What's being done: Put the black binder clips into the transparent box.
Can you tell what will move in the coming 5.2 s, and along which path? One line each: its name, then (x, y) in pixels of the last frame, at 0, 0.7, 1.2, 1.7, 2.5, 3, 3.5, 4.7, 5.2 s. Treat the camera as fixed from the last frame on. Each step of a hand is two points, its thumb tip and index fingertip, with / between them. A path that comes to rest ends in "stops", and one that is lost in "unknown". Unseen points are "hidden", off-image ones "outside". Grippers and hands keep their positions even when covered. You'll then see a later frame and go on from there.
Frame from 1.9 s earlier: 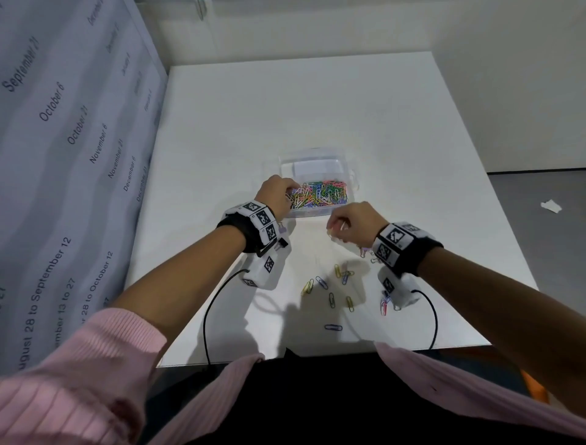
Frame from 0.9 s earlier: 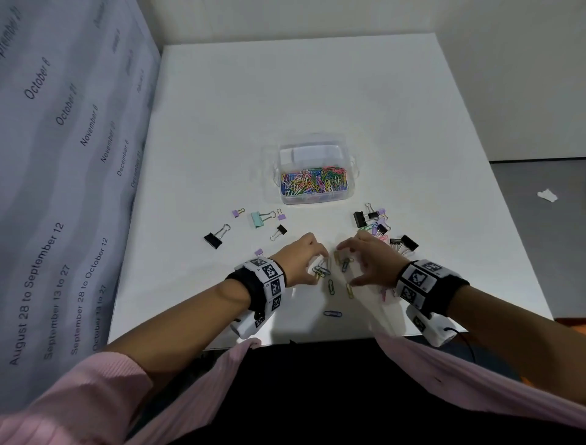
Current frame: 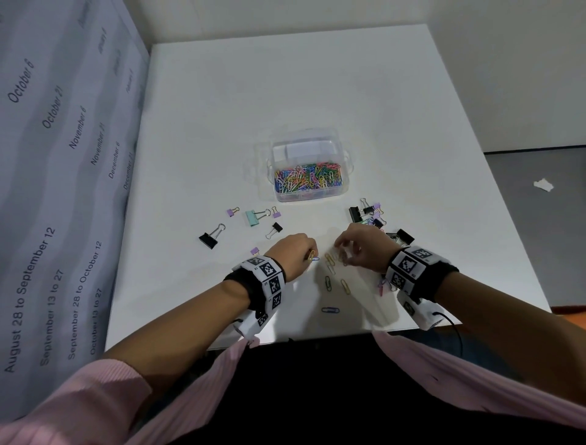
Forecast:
left hand: (307, 255)/(315, 254) (295, 257)/(303, 259) (296, 250)/(306, 251) (296, 176)/(310, 173) (309, 256)/(314, 235) (317, 265)/(323, 254) (315, 262)/(310, 261) (316, 241)/(318, 240) (323, 259)/(324, 252)
right hand: (346, 263)/(337, 249) (331, 262)/(316, 249) (333, 249)/(333, 248) (342, 247)/(335, 247) (330, 170)/(323, 169) (343, 263)/(344, 257) (344, 278)/(341, 273) (343, 256)/(338, 263) (330, 266)/(332, 265)

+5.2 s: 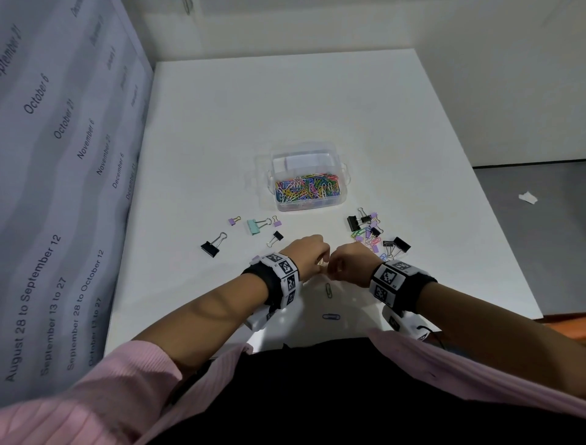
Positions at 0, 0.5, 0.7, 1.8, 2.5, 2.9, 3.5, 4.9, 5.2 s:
left hand: (324, 267)/(324, 260) (316, 254)/(325, 250) (315, 252)/(319, 252) (308, 196)/(314, 195) (326, 244)/(344, 240) (323, 242)/(331, 237) (312, 239)/(321, 232) (337, 234)/(351, 235) (337, 239)/(340, 239)
right hand: (330, 273)/(332, 273) (348, 260)/(350, 263) (349, 239)/(348, 241) (377, 249)/(379, 241) (375, 249)/(378, 244) (375, 238)/(366, 225) (368, 238)/(356, 230) (363, 250)/(364, 243) (369, 253)/(369, 245)

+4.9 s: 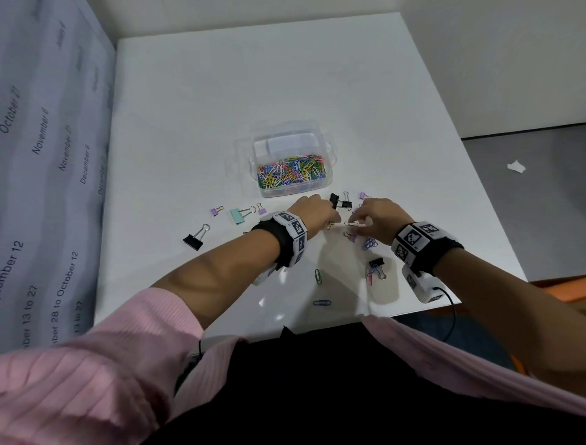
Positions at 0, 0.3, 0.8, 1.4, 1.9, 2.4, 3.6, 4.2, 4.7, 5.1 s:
blue paper clip: (322, 303) (322, 303) (322, 303) (322, 303) (322, 303) hidden (311, 267) (311, 266) (304, 258) hidden
left hand: (324, 218)/(339, 218) (324, 224)/(327, 223) (310, 211)/(310, 212) (266, 191)/(284, 181) (321, 290)/(321, 266) (329, 291)/(330, 271) (309, 266)/(308, 263) (304, 264)/(305, 263) (297, 257)/(298, 257) (280, 181)/(283, 181)
right hand: (351, 233)/(352, 225) (358, 236)/(357, 228) (362, 237)/(365, 234) (336, 191)/(332, 189) (333, 177)/(323, 174) (381, 247)/(374, 238) (368, 251)/(369, 252) (370, 284)/(362, 269) (361, 259)/(361, 259) (313, 177)/(312, 177)

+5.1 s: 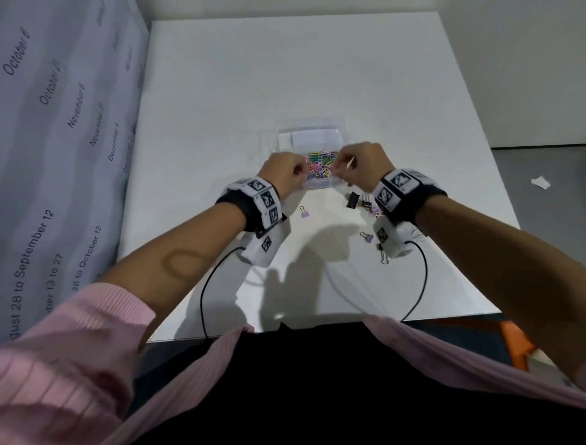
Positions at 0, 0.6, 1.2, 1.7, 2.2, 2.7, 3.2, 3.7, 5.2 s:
large black binder clip: (353, 200) (353, 200) (353, 200) (336, 196) (333, 212) (329, 218) (329, 218) (329, 218) (324, 212)
small black binder clip: (365, 204) (365, 204) (365, 204) (349, 200) (347, 212) (344, 217) (344, 217) (344, 217) hidden
small black binder clip: (382, 248) (382, 248) (382, 248) (382, 248) (382, 248) (382, 248) (376, 240) (353, 241) (353, 241)
small black binder clip: (386, 212) (386, 212) (367, 231) (333, 233) stops
left hand: (303, 174)/(307, 174) (336, 196)/(346, 195) (347, 238)/(365, 220) (342, 248)/(356, 228) (314, 232)/(330, 213) (263, 204)/(259, 189) (265, 209)/(267, 204) (222, 208)/(207, 206) (289, 220)/(281, 213)
right hand: (337, 173)/(336, 173) (389, 197)/(385, 192) (380, 223)/(382, 211) (389, 212)/(387, 216) (356, 159)/(357, 161) (394, 214)/(400, 198) (362, 247)/(363, 216) (371, 219)/(365, 214) (326, 221)/(322, 204)

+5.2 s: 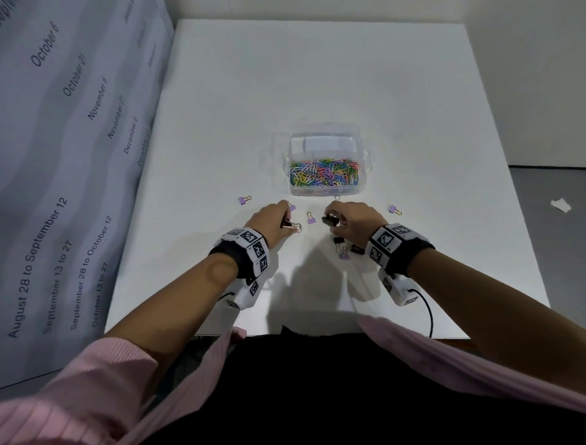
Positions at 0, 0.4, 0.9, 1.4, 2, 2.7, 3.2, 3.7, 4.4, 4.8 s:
large black binder clip: hidden hidden hidden hidden (319, 126) (317, 146) stops
small black binder clip: (288, 224) (273, 201) (304, 125) (317, 134) (315, 136) stops
large black binder clip: (331, 220) (345, 194) (332, 124) (346, 147) stops
small purple binder clip: (291, 207) (291, 207) (291, 207) (291, 207) (291, 207) (291, 207) (309, 236) (298, 242) hidden hidden
left hand: (295, 225)/(288, 218) (279, 201)/(279, 209) (307, 123)/(308, 125) (321, 130)/(324, 126) (322, 151)/(322, 123) (290, 218)/(284, 194) (300, 236)/(307, 228) (258, 258)/(267, 227) (349, 278)/(354, 226) (353, 261)/(357, 240)
right hand: (332, 229)/(329, 212) (340, 204)/(343, 204) (333, 130)/(340, 131) (346, 125)/(337, 127) (360, 159)/(358, 140) (377, 214)/(369, 206) (360, 233)/(345, 233) (388, 286)/(384, 242) (376, 264)/(382, 257) (377, 262)/(381, 259)

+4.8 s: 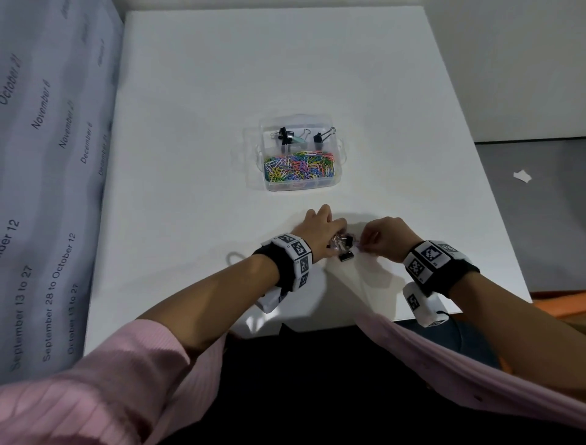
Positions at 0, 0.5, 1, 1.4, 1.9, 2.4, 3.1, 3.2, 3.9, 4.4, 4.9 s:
small black binder clip: (346, 256) (346, 256) (343, 256) (343, 244) hidden hidden (306, 143) stops
left hand: (337, 253)/(339, 231) (284, 230)/(291, 220) (296, 159)/(301, 165) (285, 114)/(290, 111) (283, 188)/(298, 180) (286, 212)/(277, 189) (291, 249)/(279, 219) (290, 248)/(284, 222) (255, 243)/(262, 239) (271, 244)/(274, 243) (290, 165)/(294, 165)
right hand: (361, 250)/(364, 247) (325, 156)/(322, 154) (348, 257)/(333, 214) (337, 257)/(332, 235) (340, 242)/(342, 241) (348, 218)/(347, 216) (316, 144)/(305, 138) (315, 154)/(303, 155) (300, 243)/(283, 219) (318, 251)/(318, 244) (320, 238)/(317, 234)

